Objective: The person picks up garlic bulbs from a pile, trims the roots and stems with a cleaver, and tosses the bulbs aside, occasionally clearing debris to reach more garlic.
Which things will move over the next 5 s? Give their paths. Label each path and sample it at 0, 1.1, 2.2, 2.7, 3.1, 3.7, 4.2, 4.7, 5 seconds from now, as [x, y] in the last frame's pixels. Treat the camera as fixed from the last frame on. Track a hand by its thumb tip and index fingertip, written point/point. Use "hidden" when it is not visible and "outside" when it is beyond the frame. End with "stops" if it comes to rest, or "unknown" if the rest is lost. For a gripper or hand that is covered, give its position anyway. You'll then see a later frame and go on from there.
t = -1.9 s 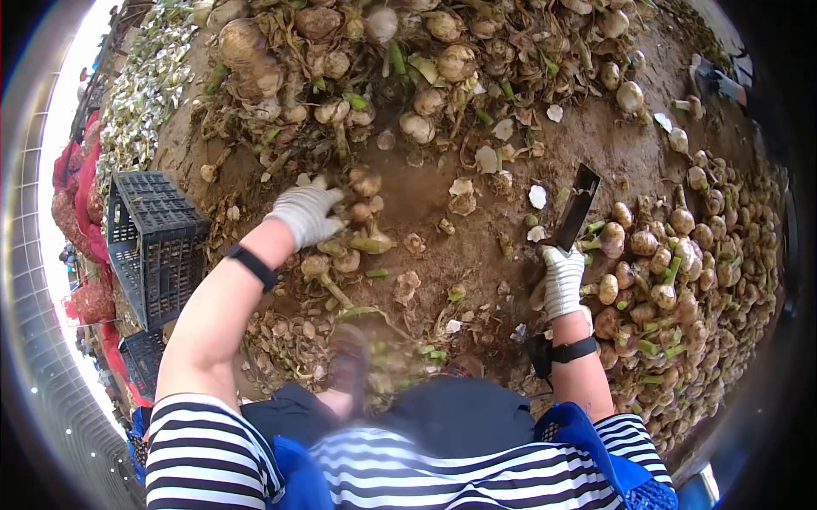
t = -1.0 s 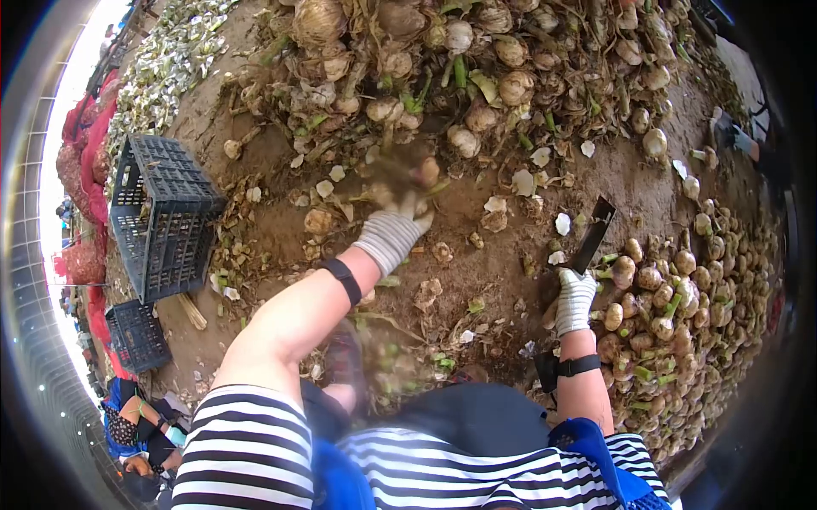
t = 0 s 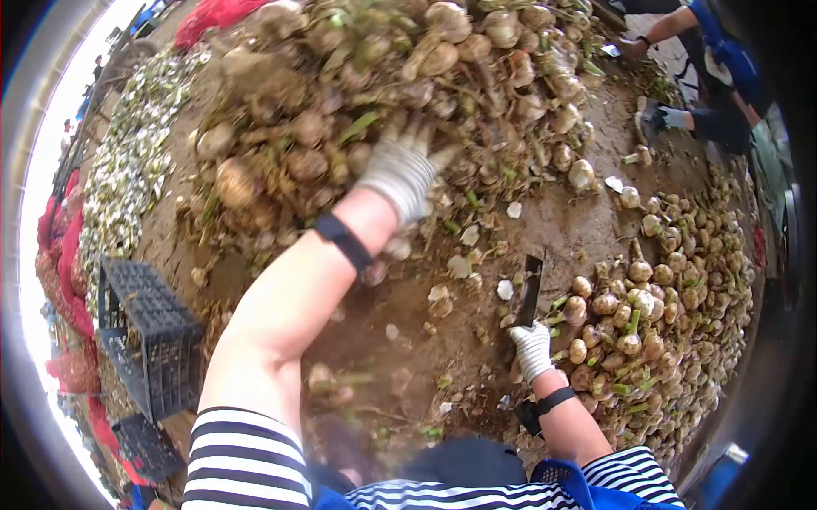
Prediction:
metal cleaver: [530, 291] [538, 308] [533, 319] [534, 318] [535, 327] [534, 324] [535, 323] [523, 383] [494, 439]
left hand: [436, 198]/[449, 142] [415, 240]/[401, 204] [359, 365]/[375, 343] [446, 374]/[469, 351] [324, 355]/[330, 321] [398, 318]/[412, 315] [388, 381]/[417, 351] [373, 352]/[410, 323] [432, 322]/[464, 321]
right hand: [511, 327]/[511, 329] [516, 338]/[515, 338] [507, 348]/[509, 348] [508, 346]/[511, 347] [504, 354]/[507, 351] [506, 352]/[508, 350] [506, 352]/[510, 348] [481, 401]/[484, 395] [452, 454]/[459, 448]

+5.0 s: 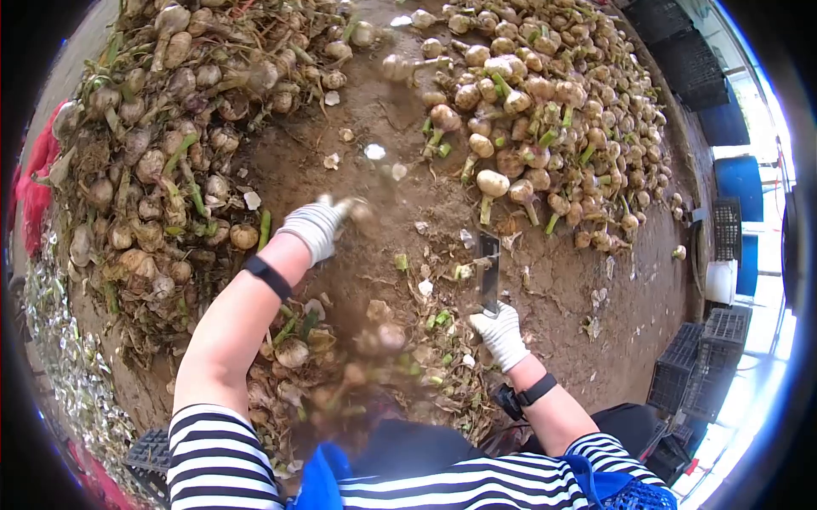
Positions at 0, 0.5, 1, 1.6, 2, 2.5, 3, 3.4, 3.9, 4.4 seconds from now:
metal cleaver: [489, 272] [499, 287] [461, 267] [463, 272] [396, 332] [391, 353] [446, 284] [420, 301] [402, 315] [472, 283]
garlic bulb with dry stem: hidden [312, 301] [340, 302] [373, 301] [378, 303] [391, 325] [372, 315] [379, 349] [363, 316] [410, 320]
left hand: [335, 228]/[359, 204] [308, 294]/[335, 258] [344, 285]/[327, 276] [366, 322]/[359, 276] [395, 332]/[389, 284] [403, 353]/[397, 325] [395, 346]/[368, 282] [340, 322]/[380, 292] [373, 322]/[374, 312] [427, 330]/[394, 287]
right hand: [469, 318]/[470, 308] [493, 324]/[494, 317] [454, 315]/[455, 308] [457, 321]/[460, 315] [443, 343]/[445, 332] [430, 346]/[435, 338] [449, 329]/[446, 323] [430, 347]/[428, 339] [442, 345]/[443, 334] [474, 326]/[473, 319]

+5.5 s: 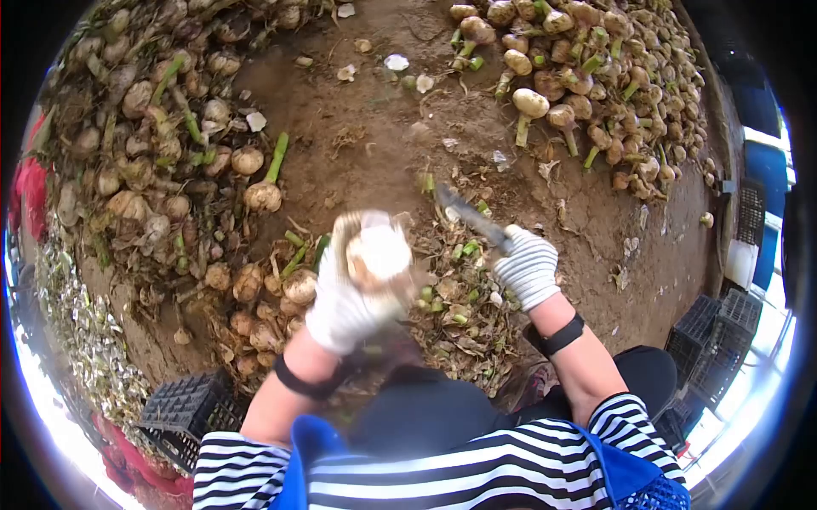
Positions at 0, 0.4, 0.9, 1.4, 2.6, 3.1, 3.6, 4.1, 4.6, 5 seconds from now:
metal cleaver: [470, 215] [434, 201] [457, 241] [462, 214] [402, 258] [475, 176] [474, 211] [429, 226] [376, 276] [461, 218]
pinkish garlic bulb: [378, 258] [347, 222] [511, 55] hidden hidden hidden hidden hidden hidden hidden
garlic bulb with long green stem: [263, 196] [263, 196] [263, 196] [304, 188] [399, 228] [348, 187] outside [615, 35] stops
round tan garlic bulb: [246, 159] [246, 159] [246, 159] [246, 159] [246, 159] [246, 159] [246, 159] [326, 176] [391, 234] [366, 229]
left hand: [400, 277]/[386, 222] [348, 217]/[360, 208] [407, 200]/[443, 141] [337, 220]/[327, 175] [426, 272]/[392, 201] [355, 185]/[364, 179] [343, 128]/[290, 92] [336, 186]/[316, 153] [369, 212]/[395, 213] [410, 262]/[371, 200]
right hand: [497, 253]/[501, 242] [423, 272]/[423, 262] [453, 274]/[450, 269] [474, 260]/[473, 255] [471, 270]/[475, 258] [441, 246]/[441, 237] [456, 266]/[457, 267] [460, 254]/[462, 248] [448, 286]/[452, 268] [495, 261]/[498, 249]

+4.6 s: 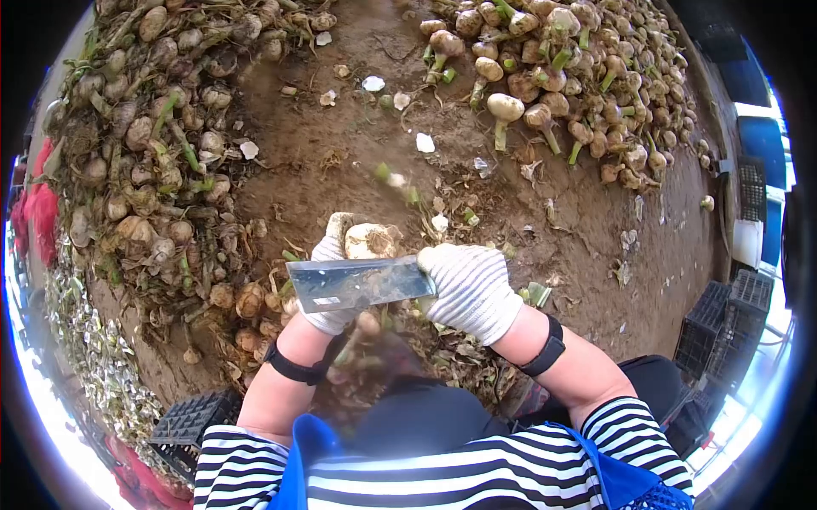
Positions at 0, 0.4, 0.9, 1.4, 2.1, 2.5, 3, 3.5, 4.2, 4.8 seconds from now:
metal cleaver: [359, 283] [442, 225] [414, 279] [473, 198] [501, 192] [496, 190] [446, 215] [343, 281] [374, 224] [428, 192]
round tan garlic bulb: [370, 244] [342, 238] [382, 266] [314, 213] hidden hidden hidden hidden hidden hidden
small pinkish garlic bulb: hidden hidden hidden hidden hidden [313, 278] [358, 248] [341, 245] [287, 270] [562, 61]
left hand: [348, 224]/[373, 223] [385, 266]/[346, 212] [409, 295]/[392, 250] [326, 211]/[329, 204] [397, 316]/[409, 271] [246, 263]/[237, 232] [369, 267]/[361, 233] [361, 282]/[369, 250] [305, 260]/[300, 263] [285, 254]/[251, 209]
right hand: [428, 289]/[431, 272] [479, 264]/[482, 252] [448, 277]/[460, 270] [445, 262]/[444, 255] [471, 246]/[474, 246] [472, 248]/[475, 245] [463, 262]/[459, 260] [404, 277]/[405, 261] [379, 284]/[380, 279] [428, 250]/[426, 246]

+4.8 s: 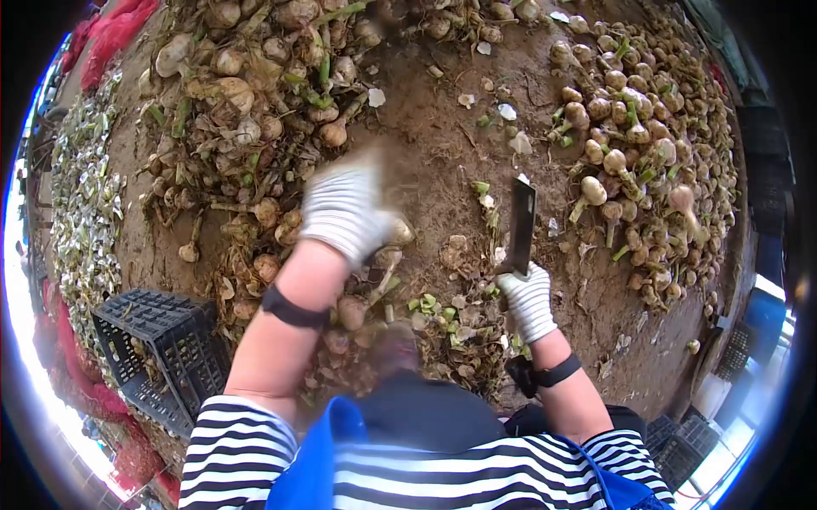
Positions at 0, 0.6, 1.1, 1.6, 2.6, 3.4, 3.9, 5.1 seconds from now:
metal cleaver: [522, 226] [405, 281] [430, 251] [468, 226] [452, 254] [497, 253] [429, 298] [418, 284]
white garlic bulb: [397, 232] [377, 239] [388, 302] [366, 243] [617, 80] hidden hidden hidden
cream garlic bulb: hidden hidden hidden [396, 235] [392, 226] [390, 254] [440, 187] hidden
left hand: [400, 211]/[383, 152] [374, 254]/[378, 218] [420, 338]/[405, 279] [365, 251]/[379, 222] [401, 231]/[401, 198] [414, 282]/[391, 220] [472, 226]/[486, 169] [390, 273]/[371, 220]
right hand: [498, 272]/[497, 268] [459, 295]/[465, 285] [464, 293]/[468, 283] [449, 288]/[442, 285] [481, 286]/[485, 279] [504, 271]/[503, 262] [430, 334]/[435, 330] [470, 302]/[478, 291]

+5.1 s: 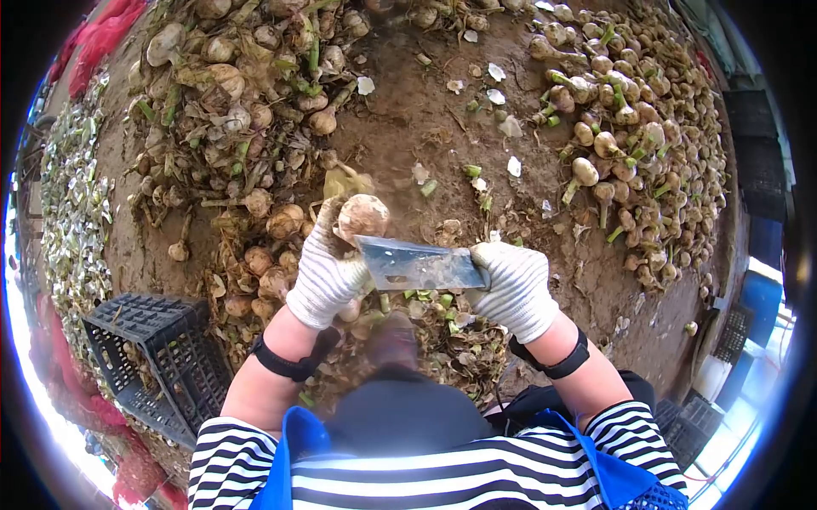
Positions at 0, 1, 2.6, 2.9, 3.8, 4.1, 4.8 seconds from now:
metal cleaver: [416, 265] [371, 294] [473, 207] [456, 215] [446, 213] [454, 216] [383, 271]
brownish garlic bulb: [363, 218] [390, 251] hidden hidden hidden hidden hidden
large muddy garlic bulb: [285, 222] [285, 222] hidden [294, 218] [374, 210] [379, 202] [388, 234]
broad yellow-green leaf: [345, 182] [345, 182] [345, 182] [345, 182] [403, 209] [414, 206] [414, 206]
left hand: [387, 252]/[365, 200] [378, 255]/[396, 230] [302, 241]/[292, 186] [297, 248]/[290, 200] [382, 245]/[346, 191] [403, 215]/[381, 185] [426, 281]/[417, 237]
right hand: [470, 281]/[478, 269] [437, 295]/[442, 276] [480, 256]/[479, 252] [469, 266]/[469, 258] [461, 263]/[459, 261] [472, 260]/[469, 254] [443, 286]/[450, 267]

